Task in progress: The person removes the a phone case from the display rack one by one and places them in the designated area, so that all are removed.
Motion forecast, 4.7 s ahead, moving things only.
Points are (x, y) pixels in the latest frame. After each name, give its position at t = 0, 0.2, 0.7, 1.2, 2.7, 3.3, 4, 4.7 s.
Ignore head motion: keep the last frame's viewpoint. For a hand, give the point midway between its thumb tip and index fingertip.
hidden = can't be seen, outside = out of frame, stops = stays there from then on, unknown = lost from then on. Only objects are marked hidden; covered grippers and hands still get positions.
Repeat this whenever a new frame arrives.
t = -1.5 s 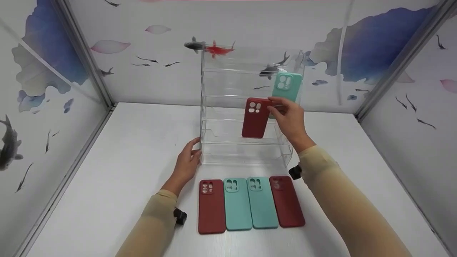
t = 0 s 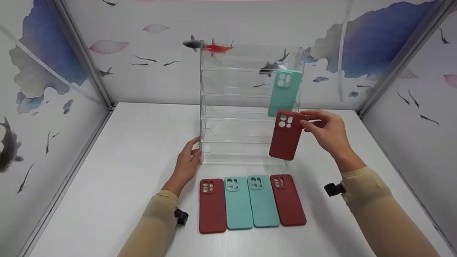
dark red phone case: (286, 136) (293, 144) (310, 166) (313, 180) (312, 198) stops
right hand: (303, 118) (308, 126) (322, 145) (324, 159) (313, 177) (311, 164) (308, 112) (304, 78)

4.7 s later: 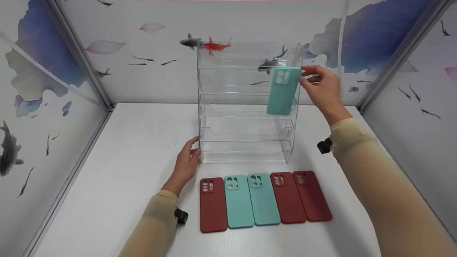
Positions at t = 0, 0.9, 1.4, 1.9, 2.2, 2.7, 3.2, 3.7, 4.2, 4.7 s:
mint green phone case: (283, 91) (284, 92) (290, 82) (302, 88) (316, 102) (329, 133) (331, 156) (332, 173) (334, 188) (336, 194)
right hand: (302, 75) (302, 77) (311, 70) (325, 73) (338, 85) (344, 113) (343, 135) (340, 151) (336, 165) (335, 173)

